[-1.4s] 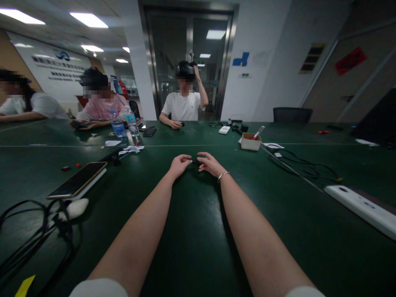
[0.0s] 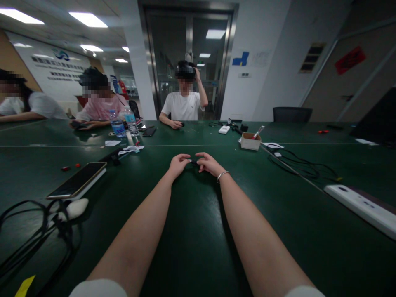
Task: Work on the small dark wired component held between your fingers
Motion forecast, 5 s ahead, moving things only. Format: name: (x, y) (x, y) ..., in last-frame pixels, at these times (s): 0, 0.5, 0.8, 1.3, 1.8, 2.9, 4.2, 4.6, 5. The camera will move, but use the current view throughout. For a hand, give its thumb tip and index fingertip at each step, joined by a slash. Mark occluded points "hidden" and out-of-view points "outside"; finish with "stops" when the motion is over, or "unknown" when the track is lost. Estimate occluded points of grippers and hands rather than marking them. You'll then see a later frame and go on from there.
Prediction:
left hand: (189, 160)/(190, 157) (189, 160)/(190, 156) (189, 160)/(190, 156) (189, 159)/(189, 156) (188, 157)/(192, 160) (189, 157)/(192, 157) (189, 155)/(189, 165) stops

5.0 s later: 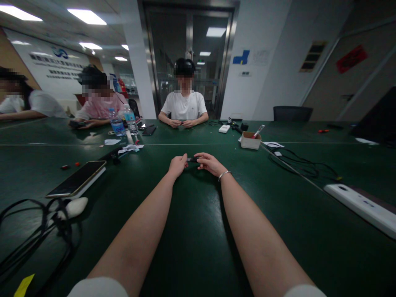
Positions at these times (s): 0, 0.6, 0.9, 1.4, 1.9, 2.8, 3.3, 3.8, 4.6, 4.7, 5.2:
left hand: (187, 153)/(187, 165) (189, 154)/(189, 165) (191, 155)/(190, 163) (193, 159)/(191, 157) stops

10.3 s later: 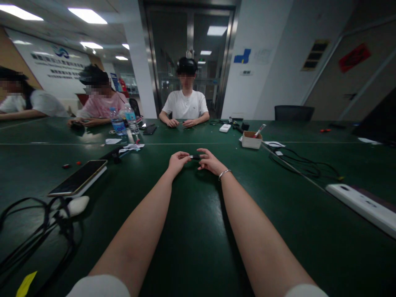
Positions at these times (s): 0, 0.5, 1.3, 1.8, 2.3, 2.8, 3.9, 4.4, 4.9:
left hand: (192, 157)/(189, 155) (192, 155)/(191, 156) (193, 157)/(192, 158) (189, 154)/(188, 156) (192, 155)/(189, 157) (191, 154)/(189, 160) (191, 154)/(189, 164) (192, 153)/(192, 155) (190, 155)/(193, 155)
right hand: (198, 160)/(197, 152) (199, 157)/(196, 155) (198, 158)/(196, 155) (198, 158)/(196, 155) (197, 159)/(196, 156) (197, 160)/(196, 157) (195, 154)/(197, 161) (197, 151)/(198, 160) (198, 151)/(198, 160)

